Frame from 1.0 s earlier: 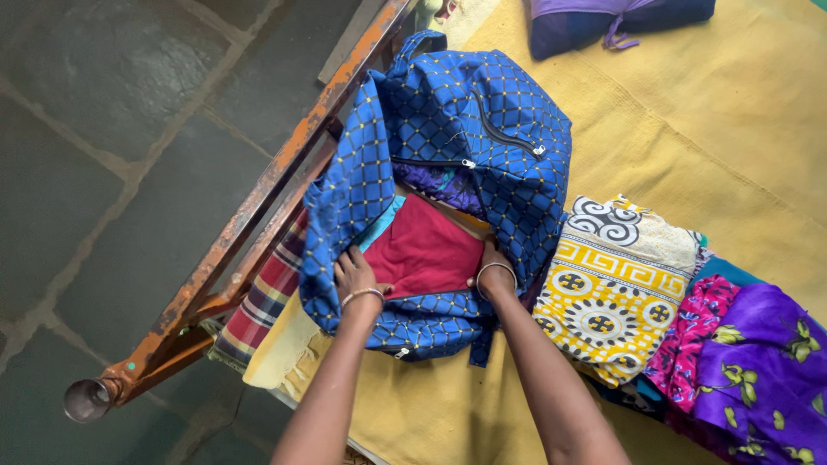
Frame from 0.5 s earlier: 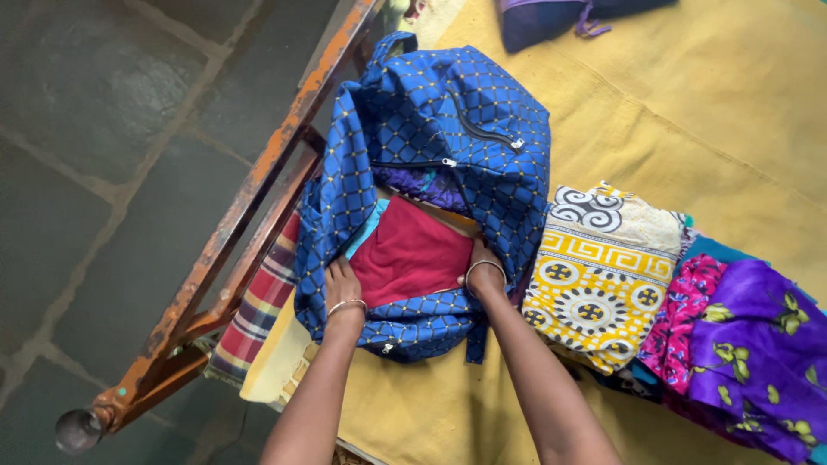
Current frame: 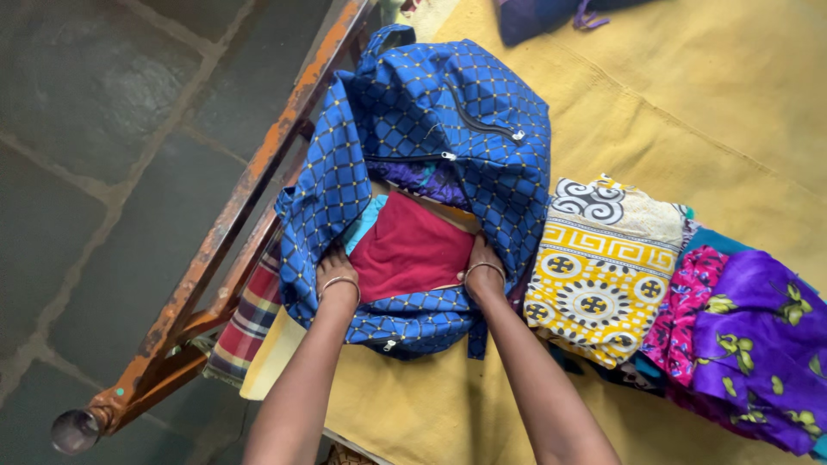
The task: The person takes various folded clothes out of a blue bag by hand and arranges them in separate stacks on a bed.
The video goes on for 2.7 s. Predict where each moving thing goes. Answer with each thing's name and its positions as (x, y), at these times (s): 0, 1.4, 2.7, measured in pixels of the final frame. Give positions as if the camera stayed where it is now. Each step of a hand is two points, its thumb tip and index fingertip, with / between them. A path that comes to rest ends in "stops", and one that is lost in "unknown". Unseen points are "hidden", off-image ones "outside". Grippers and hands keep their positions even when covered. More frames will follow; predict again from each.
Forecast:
folded red and light blue clothes: (407, 248) (407, 251) (412, 228)
right hand: (462, 274)/(480, 235) (427, 258)/(449, 230) (440, 227)/(450, 199)

